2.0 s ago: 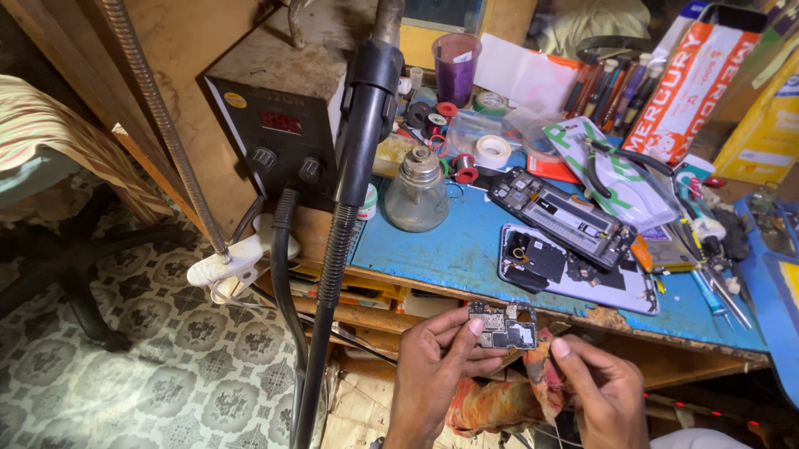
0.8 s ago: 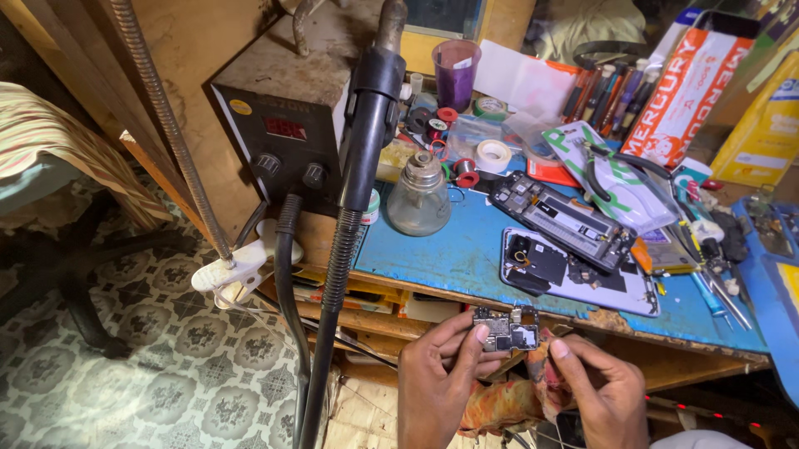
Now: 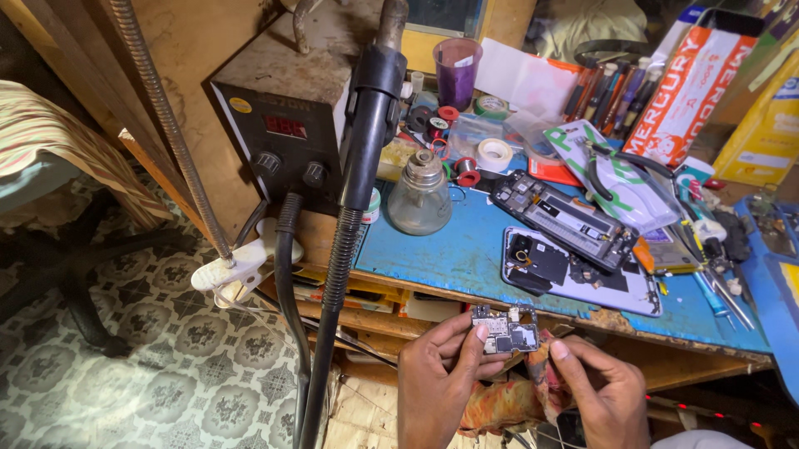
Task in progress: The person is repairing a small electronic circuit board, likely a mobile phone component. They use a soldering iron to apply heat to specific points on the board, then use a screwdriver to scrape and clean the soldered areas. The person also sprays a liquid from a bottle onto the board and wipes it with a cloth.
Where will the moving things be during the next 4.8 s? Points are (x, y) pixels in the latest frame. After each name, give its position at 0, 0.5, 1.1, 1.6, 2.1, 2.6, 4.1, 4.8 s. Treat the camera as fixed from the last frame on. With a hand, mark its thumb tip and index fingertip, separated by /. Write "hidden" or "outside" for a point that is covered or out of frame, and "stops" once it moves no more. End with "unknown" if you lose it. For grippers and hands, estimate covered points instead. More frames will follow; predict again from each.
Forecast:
small phone circuit board: (506, 329) (506, 329) (517, 325) (520, 328) (519, 327) (519, 328) (546, 410) (483, 326)
stained orange cloth: (521, 394) (521, 395) (527, 394) (531, 393) (531, 394) (531, 396) (560, 359) hidden
left hand: (481, 327)/(485, 313) (482, 327)/(486, 314) (498, 338)/(494, 307) (510, 347)/(499, 320) (508, 344)/(503, 321) (508, 343)/(503, 319) (520, 402)/(529, 382) (484, 338)/(482, 323)
right hand: (560, 351)/(544, 356) (560, 351)/(543, 358) (566, 350)/(549, 357) (566, 348)/(554, 362) (562, 350)/(551, 358) (562, 352)/(549, 357) (575, 365)/(576, 344) (748, 309)/(741, 293)

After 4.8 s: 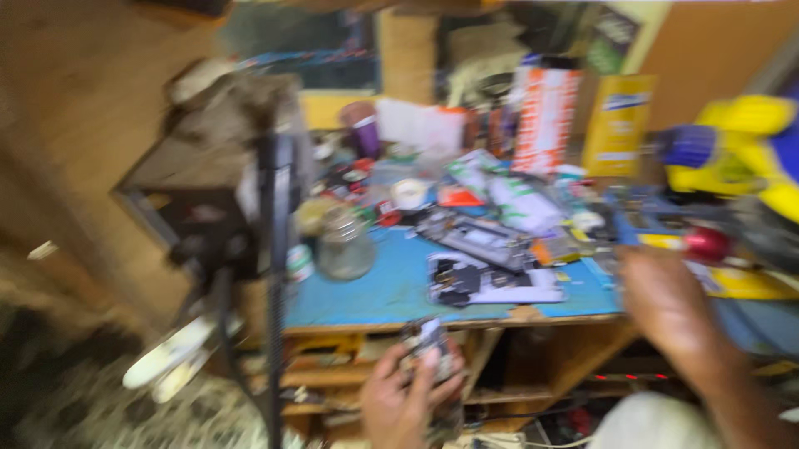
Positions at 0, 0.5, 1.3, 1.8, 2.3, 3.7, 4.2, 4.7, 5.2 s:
small phone circuit board: (427, 348) (431, 337) (434, 333) (436, 334) (435, 334) (422, 339) stops
long silver metal tool: hidden hidden (487, 368) (473, 374) (471, 374) (510, 353) (490, 372) stops
left hand: (429, 359)/(427, 346) (430, 340)/(439, 330) (439, 345)/(444, 334) (441, 348)/(443, 338) (440, 349)/(443, 339) (420, 338)/(416, 334) stops

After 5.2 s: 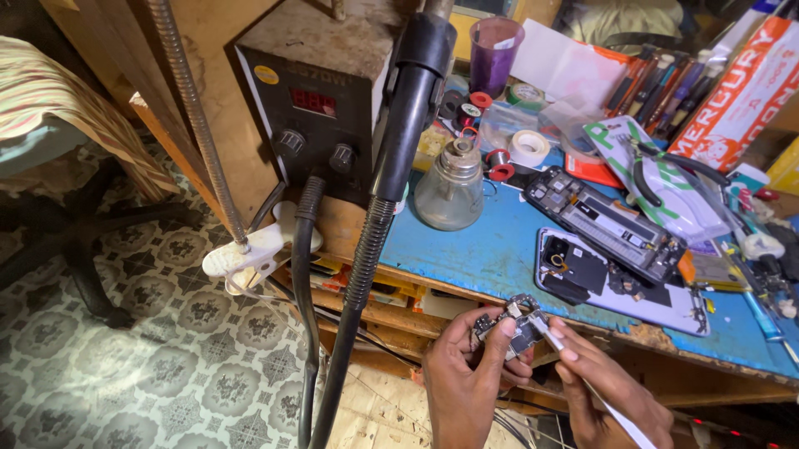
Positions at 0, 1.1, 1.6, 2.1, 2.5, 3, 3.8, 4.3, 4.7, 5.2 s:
small phone circuit board: (511, 327) (510, 322) (513, 325) (513, 326) (511, 324) (512, 323) (514, 322) (511, 322) (522, 334) (528, 347)
long silver metal tool: (593, 388) (591, 383) (624, 385) (620, 388) (624, 384) (622, 381) (600, 385) (617, 390) (760, 365) outside
left hand: (508, 323)/(506, 312) (504, 322)/(504, 313) (505, 324)/(504, 317) (506, 324)/(504, 313) (505, 324)/(505, 317) (506, 324)/(504, 318) (509, 326)/(507, 320) (505, 324)/(501, 318) (508, 333)/(509, 323) (513, 344)/(525, 337)
right hand: (564, 361)/(567, 347) (565, 361)/(569, 338) (594, 358)/(597, 349) (587, 361)/(586, 350) (588, 356)/(586, 344) (588, 354)/(582, 342) (571, 352)/(571, 341) (591, 361)/(592, 336) (722, 363)/(750, 336) (794, 322)/(787, 299)

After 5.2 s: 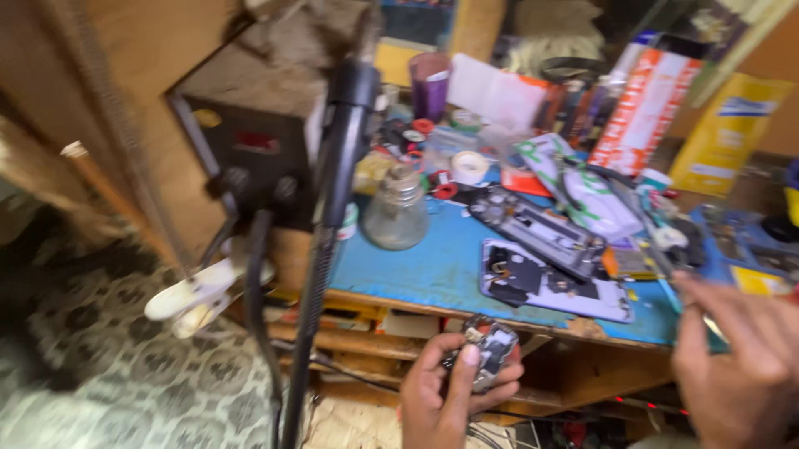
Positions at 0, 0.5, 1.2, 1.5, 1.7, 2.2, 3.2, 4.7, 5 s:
small phone circuit board: (484, 349) (451, 350) (452, 335) (451, 335) (452, 334) (459, 334) (449, 331) (454, 340) (458, 340)
long silver metal tool: (712, 326) (646, 284) stops
yellow-handled screwdriver: hidden hidden (698, 234) (718, 246) (751, 269) (704, 316) (531, 319) stops
left hand: (470, 349)/(481, 341) (446, 341)/(455, 332) (451, 331)/(459, 328) (452, 332)/(456, 331) (452, 332)/(462, 327) (457, 329)/(465, 326) (451, 324)/(451, 324) (458, 334)/(462, 333) (462, 334)/(463, 332)
right hand: (700, 302)/(691, 283) (726, 292)/(719, 274) (678, 260)/(692, 250) (709, 245)/(711, 250) (725, 272)/(725, 274) (702, 330)/(690, 319) (533, 319)/(533, 307) (534, 320)/(525, 313) (537, 319)/(527, 312)

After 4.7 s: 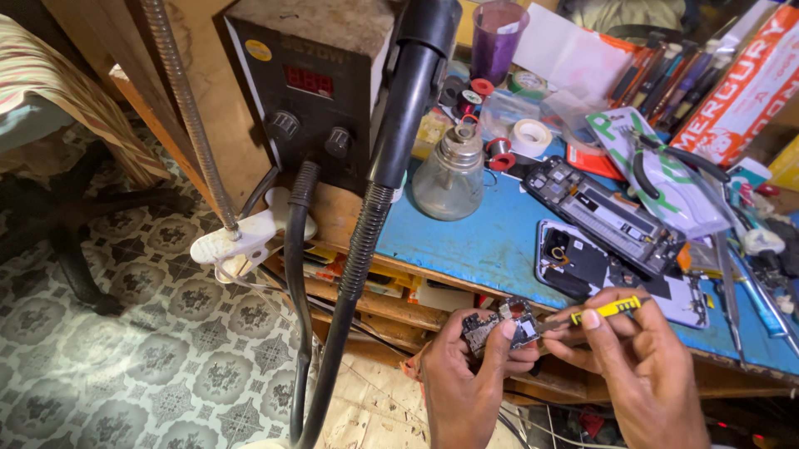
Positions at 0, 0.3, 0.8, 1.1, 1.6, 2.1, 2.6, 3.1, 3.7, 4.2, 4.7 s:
small phone circuit board: (501, 328) (505, 329) (508, 327) (499, 325) (498, 325) (498, 324) (495, 323) (495, 321) (528, 345) (548, 375) (513, 336)
yellow-handled screwdriver: (593, 313) (591, 310) (584, 313) (600, 320) (590, 319) (576, 315) (596, 323) (608, 320) (611, 384) (650, 374) (680, 376)
left hand: (507, 322)/(509, 321) (510, 323)/(510, 320) (511, 321)/(514, 320) (503, 317)/(506, 319) (505, 318)/(506, 318) (504, 317)/(508, 318) (501, 316)/(504, 317) (498, 316)/(502, 316) (527, 347)/(536, 329) (549, 364)/(558, 363) (526, 329)/(527, 328)
right hand: (594, 317)/(583, 308) (596, 316)/(584, 307) (597, 318)/(581, 308) (605, 322)/(599, 311) (591, 322)/(586, 312) (588, 318)/(576, 310) (598, 324)/(597, 313) (618, 321)/(612, 310) (578, 357)/(579, 334) (615, 363)/(615, 344) (668, 371)/(660, 336)

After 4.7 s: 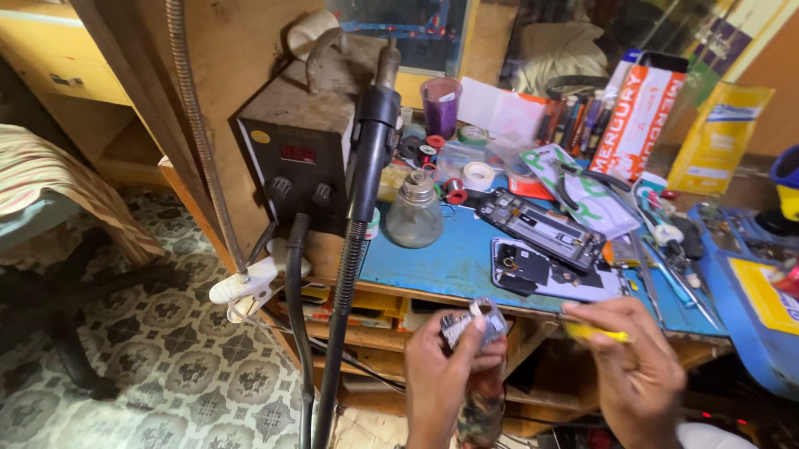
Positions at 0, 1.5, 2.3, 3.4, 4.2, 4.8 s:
yellow-handled screwdriver: (589, 332) (549, 337) (527, 352) (522, 351) (528, 351) (520, 346)
left hand: (481, 319)/(484, 320) (465, 307)/(477, 314) (469, 312)/(485, 320) stops
right hand: (581, 330)/(572, 305) (526, 336)/(540, 323) (506, 340)/(505, 321) (501, 330)/(498, 310) (503, 336)/(500, 317) (500, 327)/(499, 310)

